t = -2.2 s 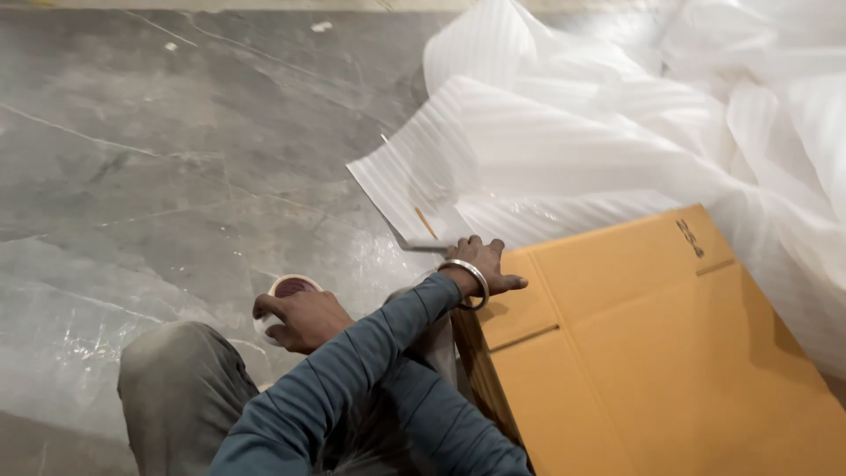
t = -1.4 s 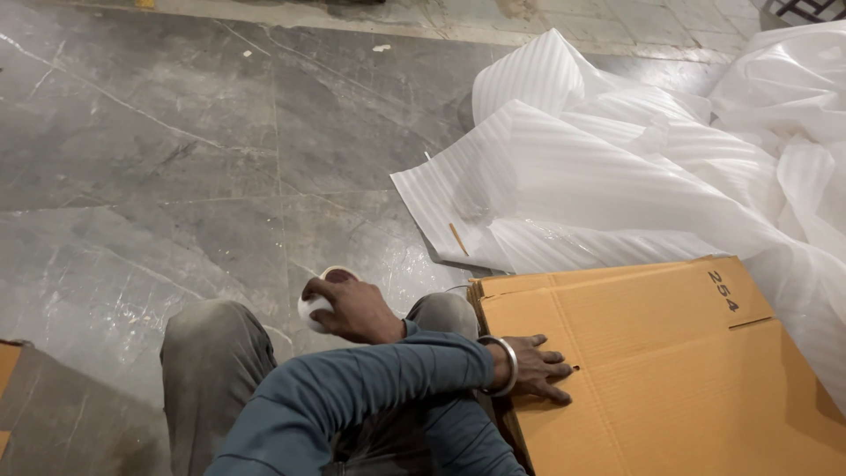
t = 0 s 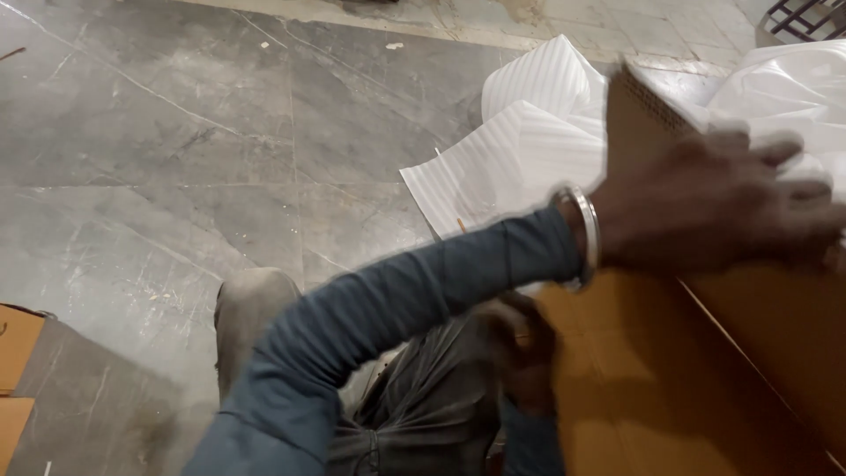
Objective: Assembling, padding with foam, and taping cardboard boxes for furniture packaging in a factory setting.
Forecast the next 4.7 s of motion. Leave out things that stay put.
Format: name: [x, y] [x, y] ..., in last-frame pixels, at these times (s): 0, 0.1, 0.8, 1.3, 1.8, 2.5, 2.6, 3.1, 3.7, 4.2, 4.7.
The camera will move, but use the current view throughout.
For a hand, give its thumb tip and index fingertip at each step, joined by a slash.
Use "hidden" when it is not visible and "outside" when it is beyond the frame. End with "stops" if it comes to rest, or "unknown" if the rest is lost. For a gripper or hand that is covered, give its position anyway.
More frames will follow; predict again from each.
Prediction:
roll of clear packing tape: [509, 321] [575, 298] [394, 247] [602, 348] [600, 160] [372, 126] [376, 114] [377, 118] [378, 123] [355, 70] [354, 78]
brown cardboard box: [760, 297] [749, 253] [347, 177] [333, 234] [284, 247] [232, 239] [246, 246] [266, 241] [234, 247] [242, 233] [228, 245]
left hand: [791, 226]/outside [811, 188]/outside unknown
right hand: [499, 319]/[503, 298] [582, 339]/[582, 312] [401, 274]/[400, 256] [583, 358]/[592, 334] [571, 201]/[592, 195] [354, 149]/[356, 126] [352, 139]/[359, 121] [363, 94]/[367, 94] [337, 174]/[356, 163] [293, 108]/[335, 121] [290, 125]/[324, 130]

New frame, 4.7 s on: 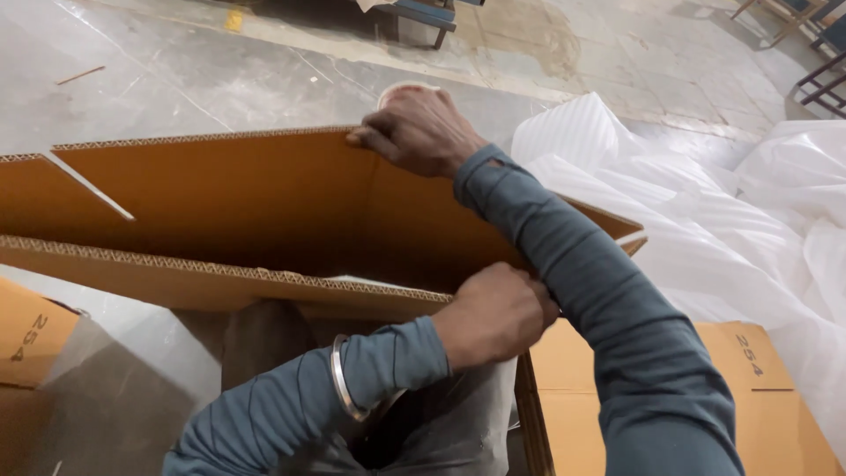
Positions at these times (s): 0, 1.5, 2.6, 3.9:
roll of clear packing tape: [408, 100] [360, 148] [286, 77] hidden
brown cardboard box: [284, 238] [270, 259] [343, 218] [354, 212]
left hand: [537, 319]/[536, 318] outside [116, 236]/[20, 176] [132, 198]/[184, 200]
right hand: [349, 137]/[376, 144] [299, 220]/[345, 216] [232, 126]/[283, 128] [269, 101]/[296, 98]

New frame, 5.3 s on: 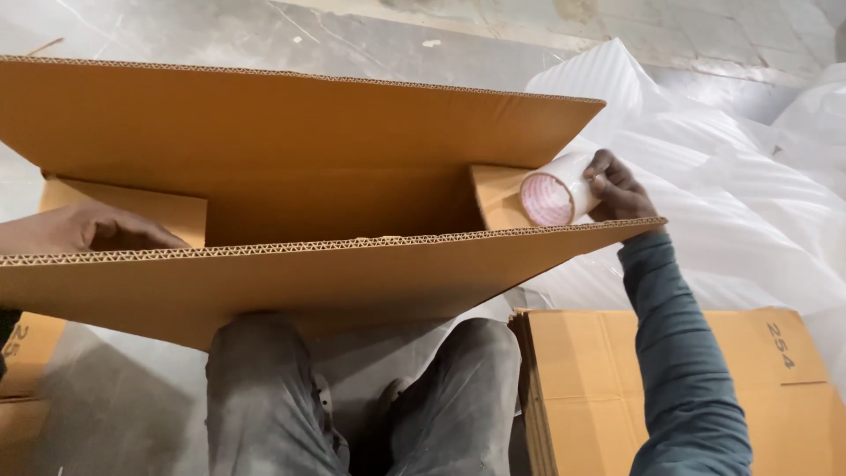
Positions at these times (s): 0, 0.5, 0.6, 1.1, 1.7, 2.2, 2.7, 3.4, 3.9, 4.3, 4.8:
roll of clear packing tape: [562, 189] [511, 211] [514, 202] [542, 179] [565, 182] [617, 206] [643, 187] [493, 186] [491, 196] [455, 304] [523, 195]
brown cardboard box: [337, 218] [324, 217] [326, 214] [344, 201] [328, 209] [333, 216] [323, 211] [309, 206] [317, 218] [321, 220] [304, 226]
left hand: [46, 234]/[70, 223] [111, 259]/[125, 242] [158, 245]/[168, 229] [261, 200]/[261, 125] [370, 217]/[310, 238] [349, 190]/[331, 174] [346, 196]/[346, 159] [363, 176]/[353, 149] [323, 121]/[332, 121] [392, 265]/[352, 202] [375, 280]/[365, 223]
right hand: [596, 180]/[595, 177] [534, 211]/[529, 206] [545, 200]/[542, 194] [582, 173]/[581, 168] [643, 199]/[615, 192] [645, 194]/[618, 187] [650, 186]/[667, 190] [463, 216]/[464, 204] [462, 223]/[465, 220] [464, 345]/[440, 332] [503, 209]/[510, 198]

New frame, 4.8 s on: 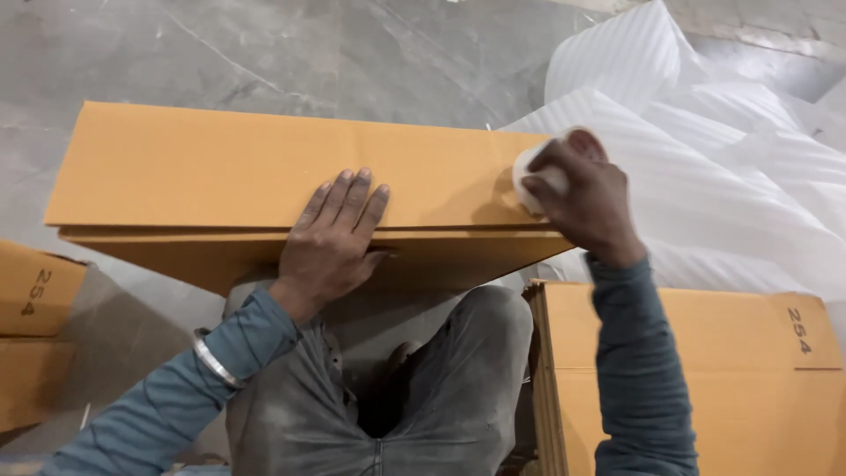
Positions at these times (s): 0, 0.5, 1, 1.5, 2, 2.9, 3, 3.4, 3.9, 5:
roll of clear packing tape: [558, 169] [653, 73] [689, 45] [669, 63] [589, 136] [531, 128] [527, 132] [528, 140] [547, 118] [523, 182]
brown cardboard box: [317, 192] [324, 200] [323, 198] [324, 197] [347, 190] [338, 199] [329, 190] [305, 199] [306, 185] [287, 174]
left hand: [390, 252]/[382, 191] [387, 253]/[381, 193] [385, 247]/[381, 191] [384, 243]/[381, 187] [382, 239]/[385, 186] [317, 245]/[282, 169] [317, 244]/[282, 170] [455, 131]/[438, 116] [528, 49]/[535, 77] [494, 97]/[481, 108]
right hand: [534, 183]/[542, 172] [670, 89]/[680, 81] [642, 78]/[658, 66] [639, 62]/[646, 54] [584, 129]/[591, 124] [501, 141]/[511, 132] [505, 150]/[511, 131] [521, 156]/[527, 121] [545, 121]/[557, 83] [511, 219]/[572, 149]

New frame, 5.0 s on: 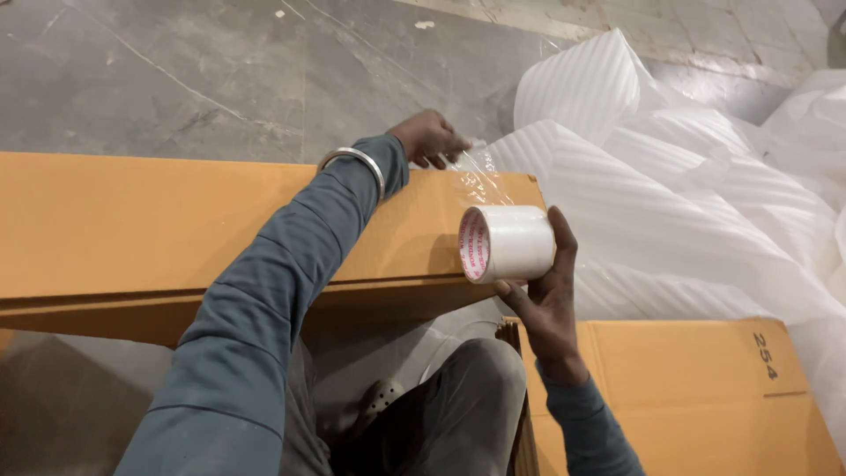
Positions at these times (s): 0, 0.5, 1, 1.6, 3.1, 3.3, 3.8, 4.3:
left hand: [473, 142]/[459, 151] [475, 156]/[453, 163] [467, 173]/[445, 179] [462, 177]/[443, 185] [517, 163]/[482, 184] [515, 153]/[466, 179] [516, 171]/[476, 179] [519, 155]/[479, 185]
right hand: [494, 284]/[555, 210] [495, 279]/[552, 217] [495, 282]/[547, 221] [496, 282]/[547, 223] [496, 280]/[552, 229] stops

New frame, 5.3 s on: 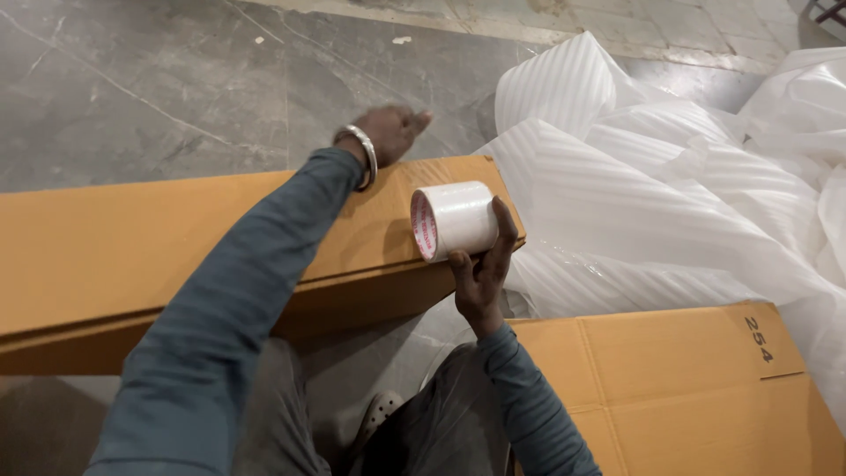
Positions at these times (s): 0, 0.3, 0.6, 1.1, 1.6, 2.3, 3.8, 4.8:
roll of clear packing tape: [453, 221] [463, 213] [464, 200] [459, 260] [441, 278] [442, 289] [486, 261] [438, 241]
brown cardboard box: [251, 264] [230, 258] [239, 239] [258, 207] [262, 217] [271, 220] [275, 216] [299, 193]
left hand: [430, 121]/[408, 142] [421, 291]/[404, 247] [400, 244]/[405, 202] [412, 222]/[404, 176] [440, 235]/[438, 210] [476, 250]/[470, 244] [500, 149]/[488, 119] [459, 141]/[418, 129]
right hand: [451, 251]/[500, 203] [488, 224]/[509, 197] [490, 202]/[494, 170] [457, 243]/[459, 246] [439, 249]/[439, 243] [455, 260]/[453, 255] [485, 272]/[505, 258] [448, 234]/[460, 238]

